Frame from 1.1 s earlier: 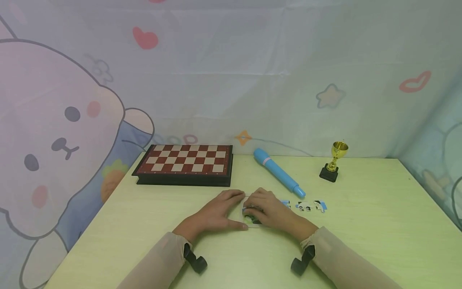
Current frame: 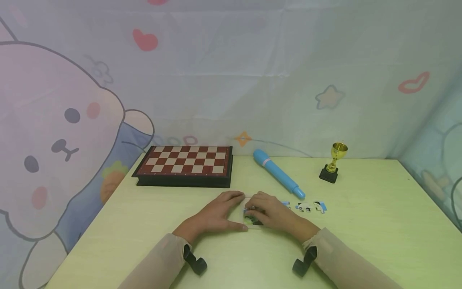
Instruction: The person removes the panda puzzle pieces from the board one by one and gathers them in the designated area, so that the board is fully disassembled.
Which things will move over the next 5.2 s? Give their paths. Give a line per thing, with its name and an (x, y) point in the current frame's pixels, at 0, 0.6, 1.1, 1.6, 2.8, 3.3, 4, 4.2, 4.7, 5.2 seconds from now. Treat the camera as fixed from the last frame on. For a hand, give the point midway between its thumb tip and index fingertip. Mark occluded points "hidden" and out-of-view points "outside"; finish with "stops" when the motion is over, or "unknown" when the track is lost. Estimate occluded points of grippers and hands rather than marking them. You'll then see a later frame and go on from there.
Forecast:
blue and green bamboo puzzle piece: (250, 211) (267, 209) (292, 215) (288, 219) (288, 220) (289, 220) hidden hidden hidden hidden
right hand: (243, 209) (260, 208) (283, 212) (281, 217) (282, 217) (282, 217) (266, 206) (253, 206) stops

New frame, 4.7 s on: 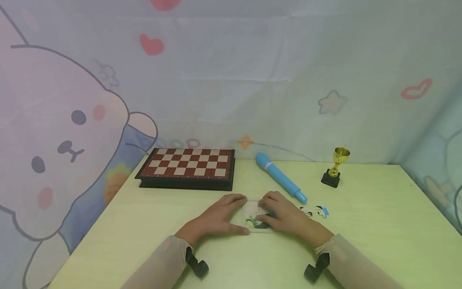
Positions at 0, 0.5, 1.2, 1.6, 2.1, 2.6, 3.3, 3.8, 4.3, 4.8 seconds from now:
black and white panda body puzzle piece: (261, 214) (262, 213) (261, 212) (262, 210) (265, 210) (265, 212) (264, 212) (265, 212) (279, 209) (303, 213)
right hand: (255, 208) (256, 208) (254, 206) (255, 206) (256, 208) (257, 211) (256, 211) (257, 210) (269, 209) (292, 211)

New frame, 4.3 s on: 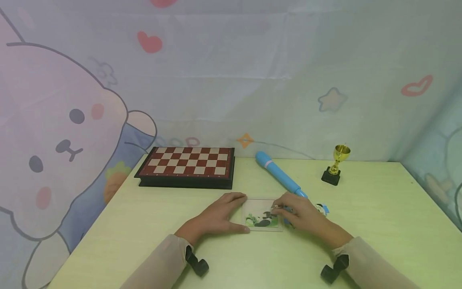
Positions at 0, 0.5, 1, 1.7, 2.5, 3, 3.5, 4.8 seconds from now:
black and white panda body puzzle piece: (279, 208) (303, 211) (307, 223) stops
right hand: (270, 207) (293, 209) (297, 214) (299, 215) (299, 214) (289, 212) (261, 207) (263, 208)

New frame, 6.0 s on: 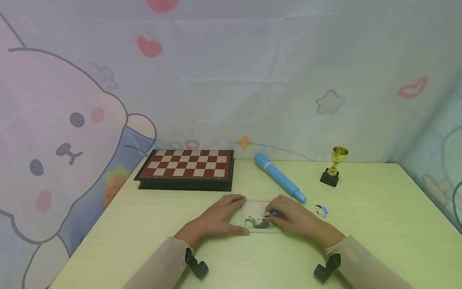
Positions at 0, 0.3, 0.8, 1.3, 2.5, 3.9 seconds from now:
blue and black panda arm puzzle piece: (271, 214) (271, 214) (275, 212) (286, 212) (328, 219) (325, 226)
right hand: (263, 212) (263, 213) (264, 211) (276, 208) (315, 216) (311, 215)

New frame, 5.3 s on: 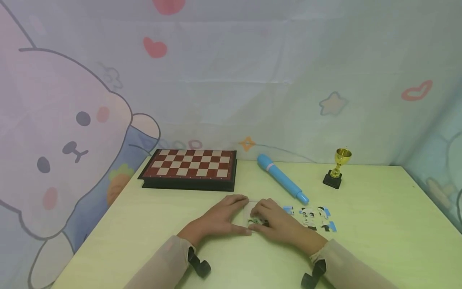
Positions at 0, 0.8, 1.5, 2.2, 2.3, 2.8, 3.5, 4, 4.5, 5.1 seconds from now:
green grass corner puzzle piece: (253, 222) (254, 221) (254, 220) (254, 219) (255, 219) (255, 218) (281, 223) (294, 240) stops
right hand: (248, 216) (248, 217) (247, 214) (250, 215) (250, 215) (252, 214) (273, 218) (287, 230) stops

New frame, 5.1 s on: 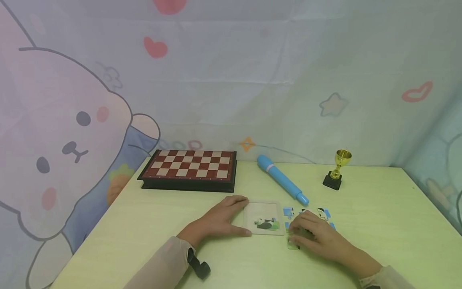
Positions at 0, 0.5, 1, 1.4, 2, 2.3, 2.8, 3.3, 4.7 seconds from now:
green and black panda foot puzzle piece: (263, 225) (262, 223) (261, 222) (262, 221) (262, 221) (261, 221) (261, 222) (261, 223) (298, 224)
right hand: (284, 230) (258, 217) (256, 217) (256, 216) (256, 217) (254, 216) (255, 217) (256, 217) (288, 221)

